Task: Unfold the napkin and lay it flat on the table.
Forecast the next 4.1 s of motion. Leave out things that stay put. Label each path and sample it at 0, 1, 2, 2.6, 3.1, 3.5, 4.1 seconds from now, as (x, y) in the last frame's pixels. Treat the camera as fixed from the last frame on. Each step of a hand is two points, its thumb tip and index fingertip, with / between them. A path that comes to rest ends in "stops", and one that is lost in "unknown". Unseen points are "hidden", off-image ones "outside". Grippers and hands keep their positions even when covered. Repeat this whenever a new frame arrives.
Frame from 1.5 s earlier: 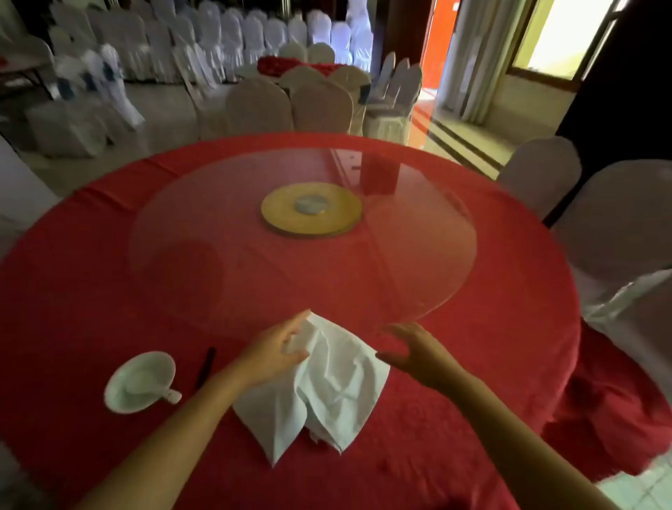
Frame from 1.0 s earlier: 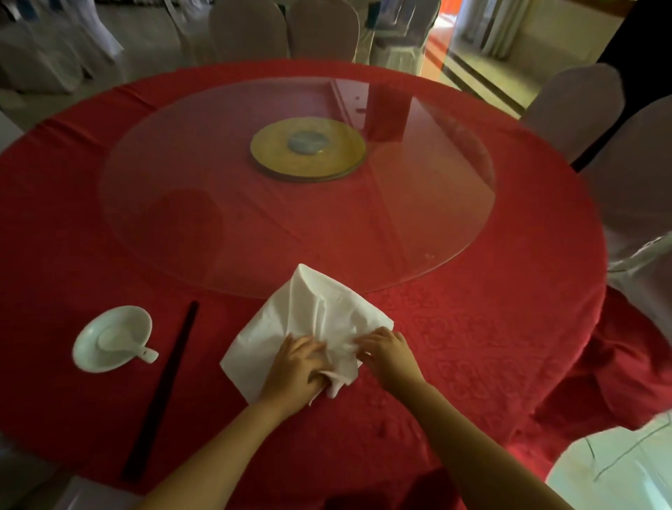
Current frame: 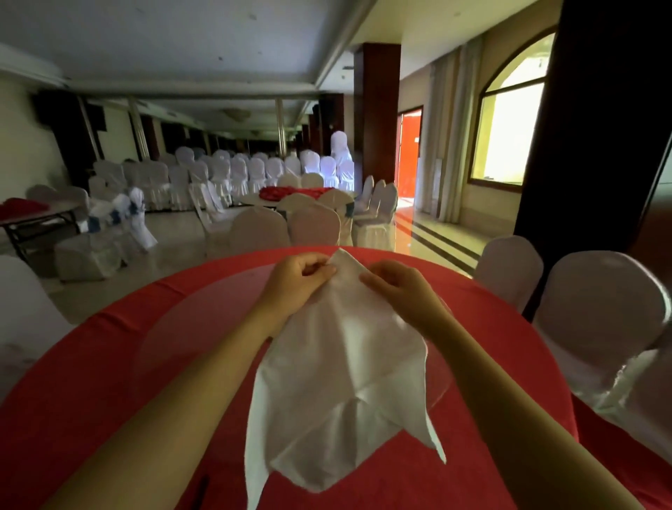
white cloth napkin: (341, 368) (284, 369) (355, 444) (339, 436) (338, 440) (340, 443) (342, 461)
left hand: (335, 266)/(340, 262) (299, 265)/(298, 278) (279, 355)/(277, 358) (277, 365)/(276, 367) (313, 414)/(307, 396) (321, 414)/(314, 397) outside
right hand: (361, 274)/(362, 278) (355, 258)/(352, 271) (387, 348)/(399, 353) (368, 351)/(384, 340) (334, 408)/(339, 386) (359, 415)/(367, 388) outside/(360, 503)

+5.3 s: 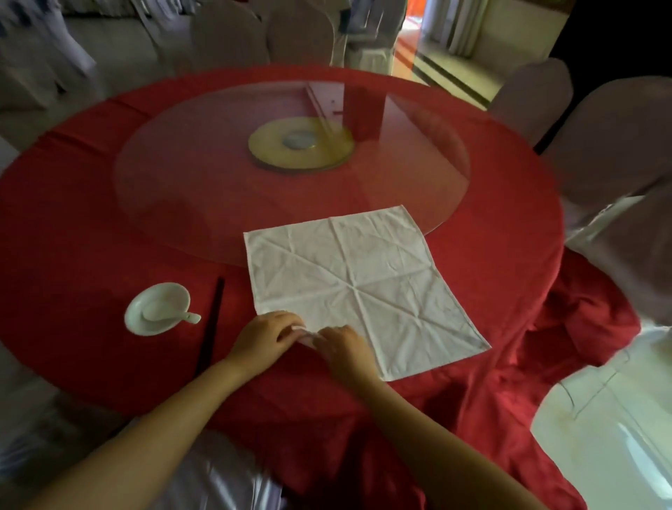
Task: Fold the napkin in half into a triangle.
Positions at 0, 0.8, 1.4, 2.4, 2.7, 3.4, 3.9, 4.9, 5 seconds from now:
white cloth napkin: (354, 286) (386, 258) (372, 257) (384, 257) (388, 264) (383, 263) (376, 276) stops
left hand: (304, 329)/(302, 328) (355, 214)/(358, 199) (359, 229)/(357, 214) (406, 322)/(408, 289) (409, 333)/(405, 303) (398, 300)/(398, 303) (357, 321)/(359, 307) (393, 320)/(383, 290) (361, 283)/(356, 257)
right hand: (313, 337)/(322, 347) (417, 206)/(411, 213) (387, 226)/(393, 211) (423, 322)/(442, 294) (434, 355)/(437, 343) (471, 294)/(468, 289) (440, 269)/(443, 273) (411, 271)/(425, 252) (413, 268)/(424, 251)

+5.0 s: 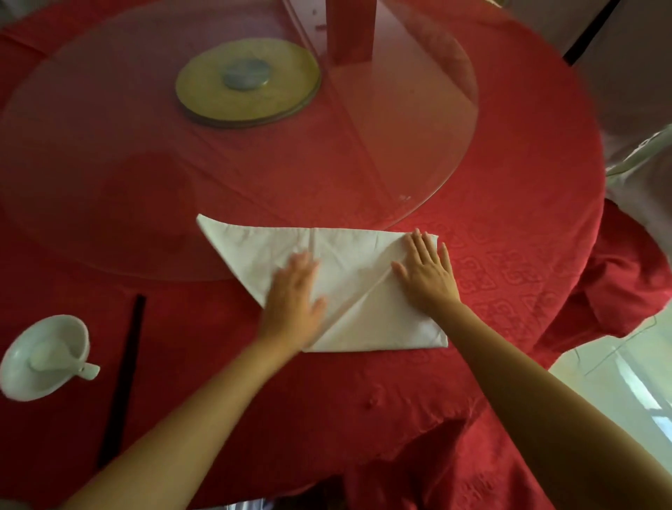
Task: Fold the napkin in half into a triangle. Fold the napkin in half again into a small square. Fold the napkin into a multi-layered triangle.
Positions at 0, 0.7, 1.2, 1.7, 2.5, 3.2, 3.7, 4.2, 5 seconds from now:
white cloth napkin: (341, 282) (342, 294) (374, 288) (374, 288) (392, 315) (388, 332) stops
left hand: (322, 294)/(314, 257) (282, 215)/(279, 203) (332, 327)/(336, 292) (340, 341)/(337, 311) (328, 341)/(318, 311) (354, 347)/(340, 317) (340, 324)/(355, 303) (367, 309)/(368, 303) (371, 281)/(369, 284)
right hand: (396, 261)/(412, 233) (307, 213)/(310, 207) (421, 232)/(416, 224) (429, 238)/(442, 233) (455, 344)/(454, 342) (386, 302)/(385, 270) (421, 324)/(432, 305) (420, 346)/(417, 345) (446, 336)/(440, 330)

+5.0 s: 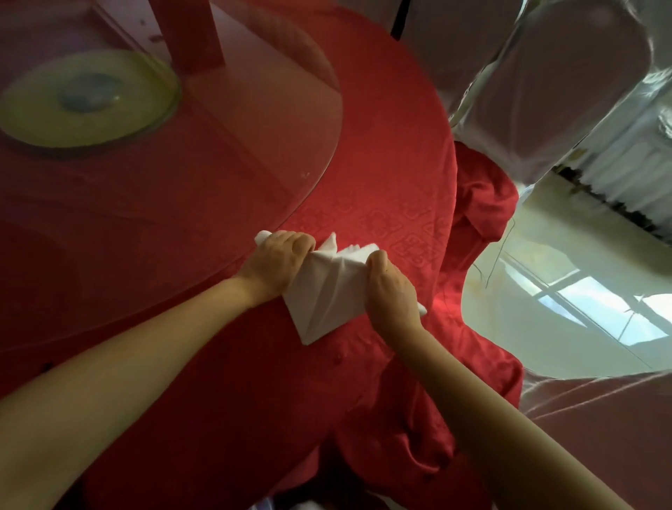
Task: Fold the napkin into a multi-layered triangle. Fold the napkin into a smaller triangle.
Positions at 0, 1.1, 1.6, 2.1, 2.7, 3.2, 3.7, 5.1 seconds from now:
white cloth napkin: (331, 286) (289, 334) (291, 326) (292, 329) (300, 325) (293, 326) (273, 302) (273, 319)
left hand: (301, 250)/(300, 257) (248, 359)/(228, 345) (275, 350)/(259, 349) (280, 361)/(247, 358) (286, 327)/(258, 307) (292, 323)/(253, 314) (265, 299)/(259, 274) (228, 365)/(233, 349)
right hand: (378, 274)/(372, 272) (367, 295)/(368, 285) (317, 355)/(315, 355) (354, 324)/(352, 326) (319, 306)/(323, 267) (296, 298)/(300, 307) (253, 267)/(248, 263) (325, 313)/(329, 314)

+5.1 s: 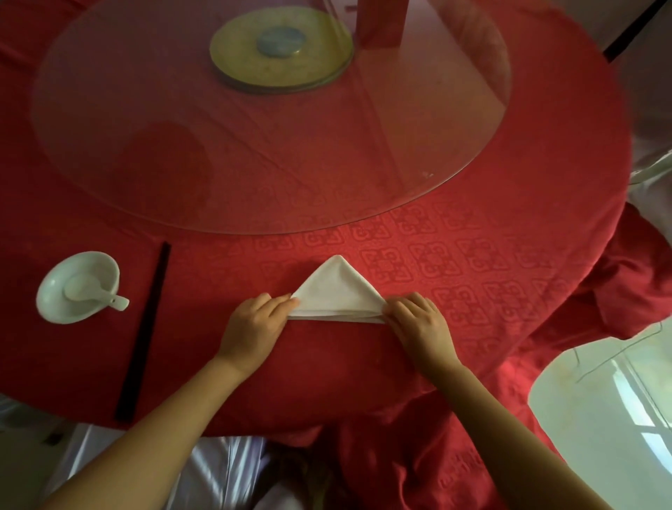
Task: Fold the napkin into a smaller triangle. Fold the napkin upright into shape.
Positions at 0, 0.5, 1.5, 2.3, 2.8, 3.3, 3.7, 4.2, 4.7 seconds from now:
white cloth napkin: (337, 294) (332, 297) (320, 292) (222, 292) (217, 274) (202, 277) (184, 283) (197, 299) (199, 301)
left hand: (284, 313)/(293, 302) (318, 297)/(313, 273) (319, 284)/(332, 288) (199, 308)/(182, 283) (190, 291)/(179, 281) (169, 299)/(173, 269) (176, 307)/(157, 280) (188, 347)/(167, 319) (195, 346)/(159, 315)
right hand: (385, 314)/(388, 316) (335, 295)/(341, 262) (330, 305)/(325, 309) (239, 272)/(233, 261) (253, 278)/(255, 277) (233, 270)/(211, 239) (195, 274)/(182, 261) (226, 276)/(222, 275) (229, 296)/(215, 268)

